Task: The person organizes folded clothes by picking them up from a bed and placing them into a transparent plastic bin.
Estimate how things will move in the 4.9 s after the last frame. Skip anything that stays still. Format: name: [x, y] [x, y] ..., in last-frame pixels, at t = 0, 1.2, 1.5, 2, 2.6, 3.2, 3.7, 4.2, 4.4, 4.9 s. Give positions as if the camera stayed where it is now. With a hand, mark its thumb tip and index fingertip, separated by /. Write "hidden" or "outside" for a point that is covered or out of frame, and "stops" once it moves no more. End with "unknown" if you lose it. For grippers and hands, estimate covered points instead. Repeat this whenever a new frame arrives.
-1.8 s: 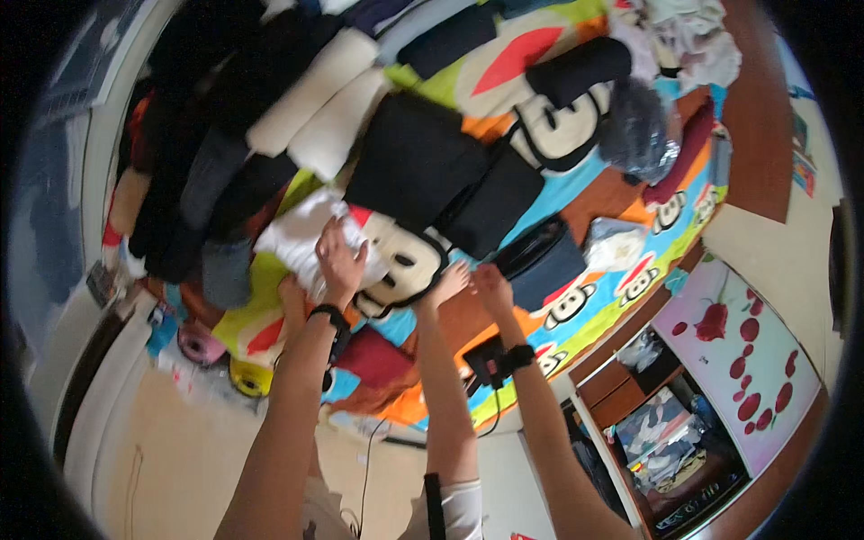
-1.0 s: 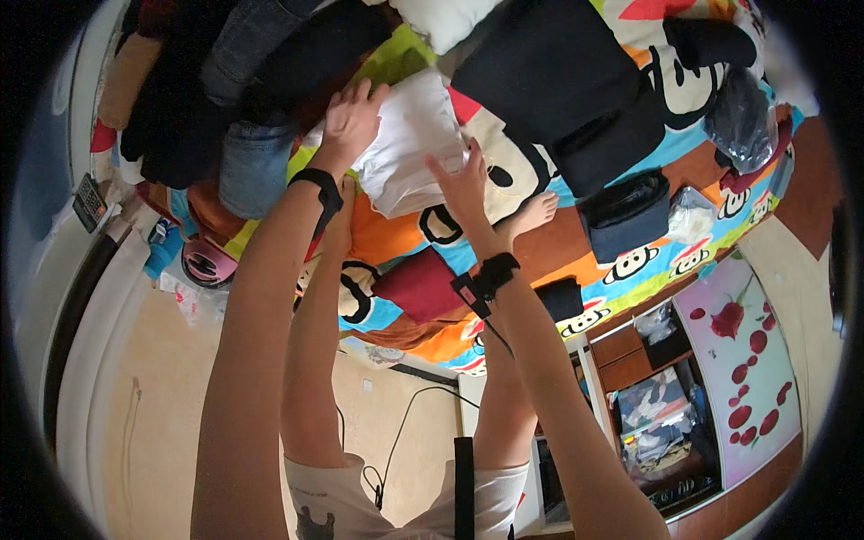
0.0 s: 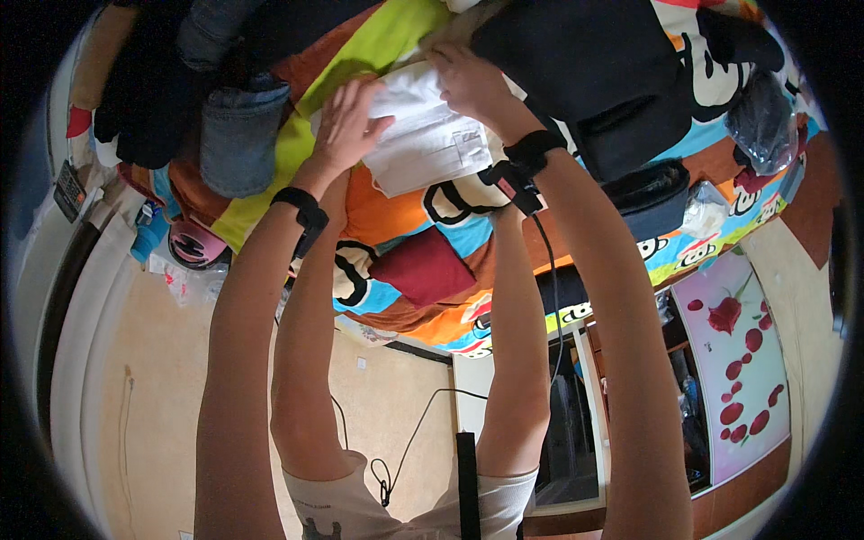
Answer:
white garment: [416, 132] [415, 162] [423, 170] [420, 180] [369, 64] [378, 36] [385, 64] stops
folded dark blue jeans: [648, 200] [648, 200] [648, 200] [648, 200] [648, 200] [648, 198] [624, 197] [618, 181] [626, 213] [602, 378]
left hand: [391, 116]/[383, 85] [407, 189]/[410, 135] [410, 188]/[408, 144] [383, 205]/[395, 151] [349, 120]/[346, 70] [274, 152]/[246, 117] [243, 82]/[222, 44] [219, 142]/[212, 101] [207, 187]/[204, 146] [322, 469]/[311, 439]
right hand: [446, 85]/[431, 54] [468, 157]/[456, 136] [454, 184]/[440, 144] [455, 171]/[437, 152] [393, 67]/[373, 44] [601, 201]/[613, 192] [620, 217]/[628, 213] [610, 204]/[604, 200] [612, 227]/[604, 220] [589, 388]/[583, 368]

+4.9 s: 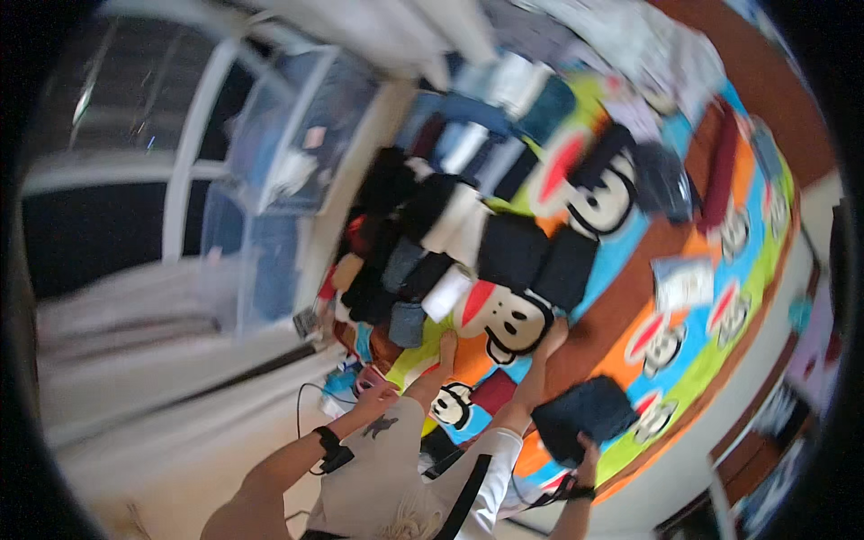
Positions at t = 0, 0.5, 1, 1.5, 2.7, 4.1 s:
folded dark blue jeans: [583, 418] [614, 405] [383, 340] [238, 377] [214, 258] [277, 234]
left hand: [394, 402]/[396, 393] [393, 454]/[394, 444] [333, 428]/[335, 419] [240, 404]/[260, 389] [214, 272]/[220, 269] [301, 252]/[293, 230]
right hand: [584, 434]/[584, 426] [614, 413]/[615, 407] [391, 370]/[410, 343] [250, 380]/[270, 365] [256, 233]/[258, 225] [263, 245]/[262, 241]

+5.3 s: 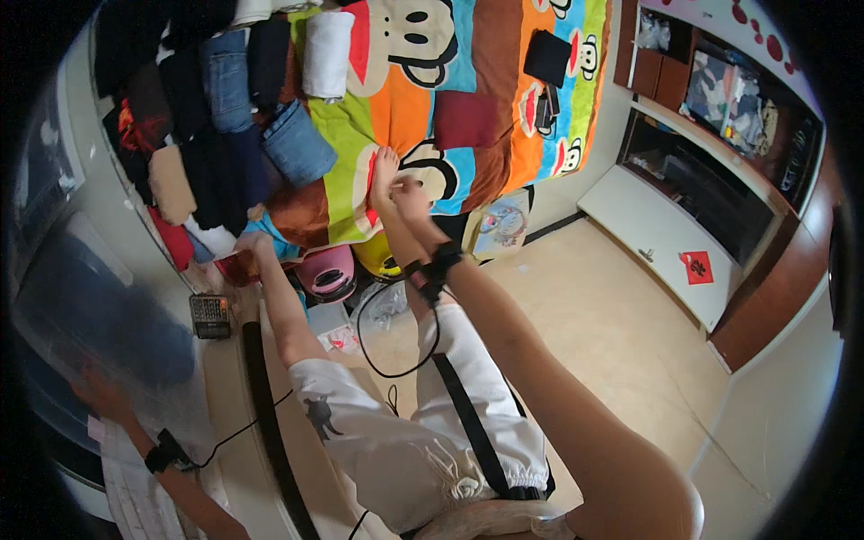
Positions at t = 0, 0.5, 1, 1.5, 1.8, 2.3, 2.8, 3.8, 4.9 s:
folded maroon garment: [464, 120] [464, 120] [475, 120] [381, 131] [112, 335] [101, 477] [94, 399] [62, 295] hidden
left hand: [96, 375]/[81, 369] [74, 414]/[68, 416] [82, 378]/[73, 383] [101, 333]/[96, 346] [104, 337]/[91, 352] [104, 437]/[96, 381] [107, 395]/[106, 366] [73, 302]/[84, 313] [126, 365]/[113, 371]
right hand: [393, 187]/[398, 185] [470, 142]/[462, 155] [480, 136]/[467, 138] [436, 134]/[453, 111] [191, 268]/[226, 169] [117, 467]/[77, 428] [83, 384]/[73, 353] [63, 354]/[47, 344] [423, 114]/[427, 110]

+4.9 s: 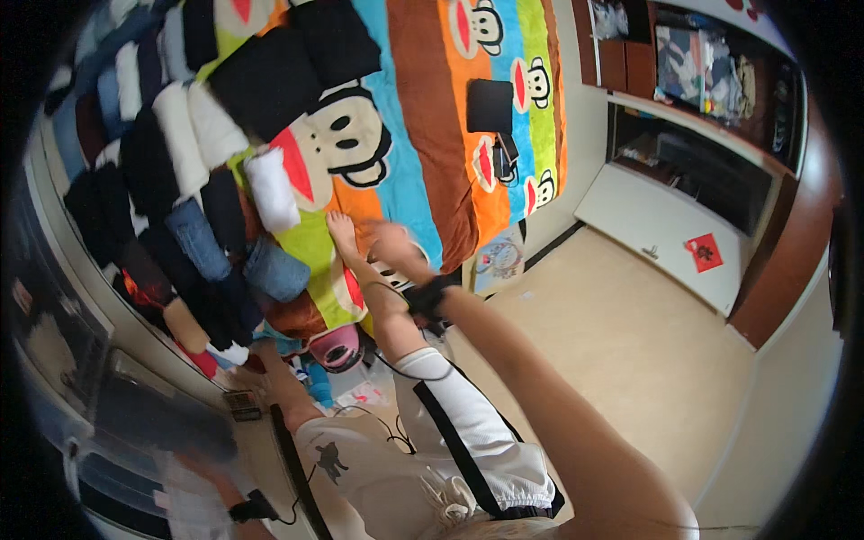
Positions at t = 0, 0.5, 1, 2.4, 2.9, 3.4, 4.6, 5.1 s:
folded black knit sweater: [490, 107] [490, 107] [490, 107] [542, 95] [606, 233] [508, 407] [253, 515] [219, 474]
left hand: [184, 446]/[173, 451] [363, 284]/[353, 270] [511, 237]/[485, 205] [514, 240]/[486, 223] [603, 277]/[543, 240] [534, 488]/[428, 464] outside [221, 495]/[229, 496]
right hand: [370, 229]/[374, 220] [525, 257]/[517, 260] [514, 168]/[501, 173] [570, 106]/[560, 92] [663, 244]/[640, 214] [582, 404]/[552, 362] [159, 432]/[145, 416] [151, 404]/[141, 388]

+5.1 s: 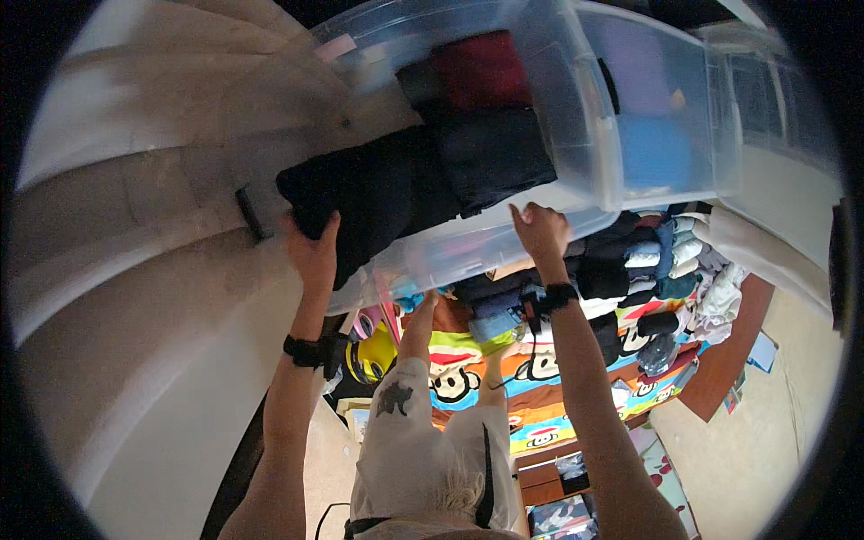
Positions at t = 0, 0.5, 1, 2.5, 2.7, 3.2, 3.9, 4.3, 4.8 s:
white garment: [545, 332] [545, 332] [545, 332] [545, 332] [545, 332] [545, 332] [540, 328] [557, 340] [571, 333]
folded black knit sweater: [344, 205] [344, 127] [356, 134] hidden hidden hidden hidden hidden [337, 135]
left hand: [334, 213]/[299, 203] [337, 135]/[297, 131] [330, 132]/[322, 139] [328, 139]/[325, 114] [327, 139]/[324, 113] [347, 155]/[346, 119] unknown
right hand: [515, 212]/[531, 212] [535, 223]/[543, 221] [547, 235]/[549, 231] [520, 216]/[524, 213] [506, 206]/[515, 206] [492, 251]/[499, 243] [532, 323]/[539, 342] [552, 343]/[558, 345] [553, 372]/[587, 327]

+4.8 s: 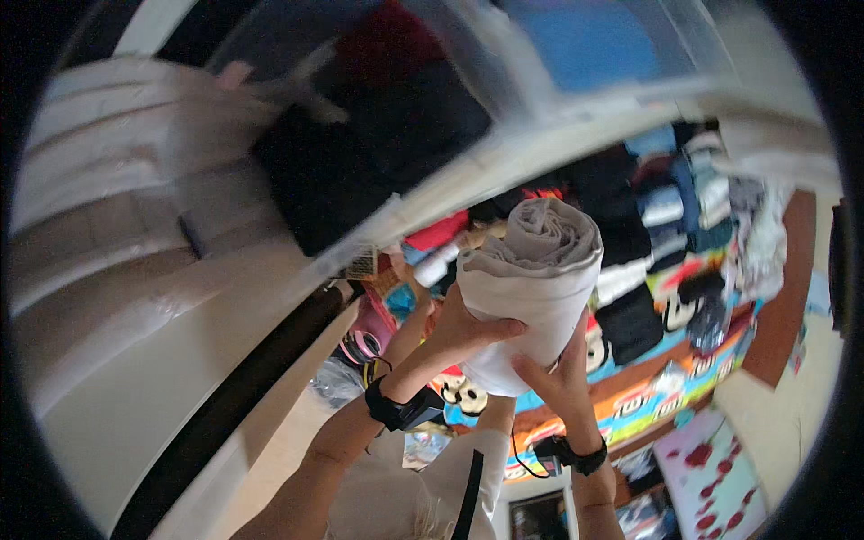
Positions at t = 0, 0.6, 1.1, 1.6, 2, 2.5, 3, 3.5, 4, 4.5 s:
white garment: [527, 294] [283, 139] [302, 114] [322, 113] [333, 99] [317, 106] [324, 114] [319, 111] [308, 116] [316, 117]
left hand: [518, 326]/[499, 258] [257, 128]/[303, 114] [279, 108]/[305, 100] [311, 114]/[329, 111] [348, 113]/[341, 112] [315, 102]/[317, 104] [320, 96]/[308, 115] [328, 102]/[318, 117] [331, 148]/[317, 137] [341, 156]/[336, 148]
right hand: [508, 357]/[558, 285] [311, 148]/[338, 97] [304, 117]/[301, 79] [318, 120]/[333, 91] [334, 115]/[339, 85] [328, 125]/[340, 95] [322, 134]/[341, 102] [315, 119]/[328, 94] [317, 129]/[322, 95] [327, 142]/[331, 101]

